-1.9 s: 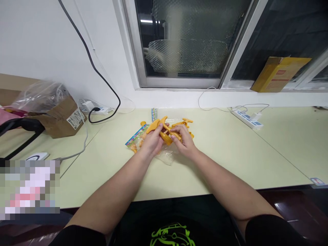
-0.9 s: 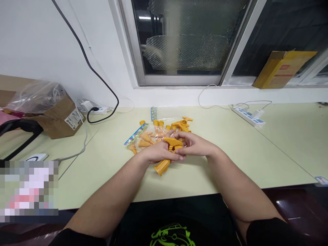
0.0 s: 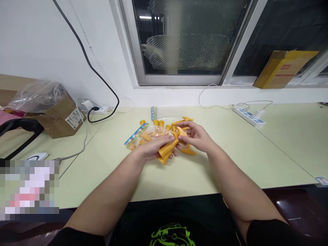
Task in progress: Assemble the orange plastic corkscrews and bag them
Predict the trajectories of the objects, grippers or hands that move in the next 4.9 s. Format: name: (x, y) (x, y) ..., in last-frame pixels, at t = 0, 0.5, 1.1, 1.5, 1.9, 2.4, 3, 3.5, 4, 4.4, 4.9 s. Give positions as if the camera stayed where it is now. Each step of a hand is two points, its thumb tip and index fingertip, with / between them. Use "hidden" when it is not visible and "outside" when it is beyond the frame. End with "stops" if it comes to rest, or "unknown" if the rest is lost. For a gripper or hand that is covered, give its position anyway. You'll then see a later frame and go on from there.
bunch of orange plastic corkscrews: (172, 146) (174, 145) (193, 131) (180, 136) (176, 138) (174, 133) hidden hidden hidden hidden hidden
clear plastic bag with colorful header: (146, 140) (146, 140) (148, 142) (148, 141) (146, 142) (147, 144) (148, 143) (146, 144) (151, 146) (156, 147) (156, 147)
orange plastic corkscrew: (133, 148) (133, 148) (133, 148) (133, 148) (133, 148) (133, 148) (133, 148) (133, 148) (133, 148) (127, 162) (93, 189)
left hand: (176, 137)/(179, 142) (178, 146)/(179, 139) (170, 146)/(171, 138) (170, 135)/(170, 135) (169, 134)/(170, 136) (176, 138)/(177, 139) (176, 139)/(177, 140) (172, 136)/(173, 137) (169, 140)/(174, 139) (136, 166)/(137, 161) (116, 187)/(116, 183)
right hand: (180, 138)/(178, 126) (182, 140)/(181, 138) (196, 125)/(197, 128) (179, 129)/(181, 132) (173, 138)/(174, 137) (172, 137)/(172, 130) (169, 135)/(173, 142) (170, 146)/(165, 142) (168, 140)/(171, 141) (187, 156)/(189, 151) (194, 173)/(193, 169)

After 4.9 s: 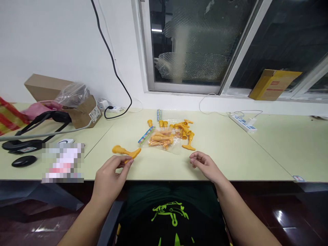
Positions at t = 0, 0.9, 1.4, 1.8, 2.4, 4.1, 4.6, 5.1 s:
clear plastic bag with colorful header: (161, 139) (161, 140) (160, 138) (161, 139) (160, 141) (236, 135) (232, 133) (227, 132)
orange plastic corkscrew: (127, 152) (187, 139) hidden hidden hidden hidden hidden hidden
left hand: (132, 163)/(131, 161) (149, 130)/(146, 129) (152, 133)/(150, 131) (151, 136)/(150, 133) (144, 138)/(144, 137) (154, 120)/(156, 118) (160, 115)/(159, 112) unknown
right hand: (190, 160)/(190, 159) (192, 142)/(192, 143) (173, 134)/(172, 136) (174, 134)/(173, 137) (174, 135)/(175, 139) (256, 133)/(257, 136) unknown

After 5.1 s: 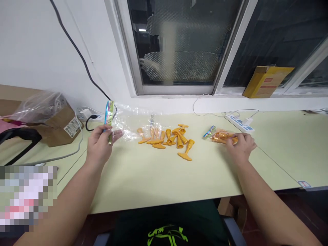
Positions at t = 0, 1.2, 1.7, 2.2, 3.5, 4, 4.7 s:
clear plastic bag with colorful header: hidden (139, 168) (139, 167) (138, 168) (139, 165) (141, 158) (141, 165)
orange plastic corkscrew: (187, 150) (196, 150) (195, 129) hidden hidden hidden hidden
pair of orange plastic corkscrews: hidden hidden hidden hidden (189, 148) (178, 156) (164, 165)
right hand: (231, 139)/(233, 138) (193, 154)/(197, 153) (197, 125)/(202, 125) unknown

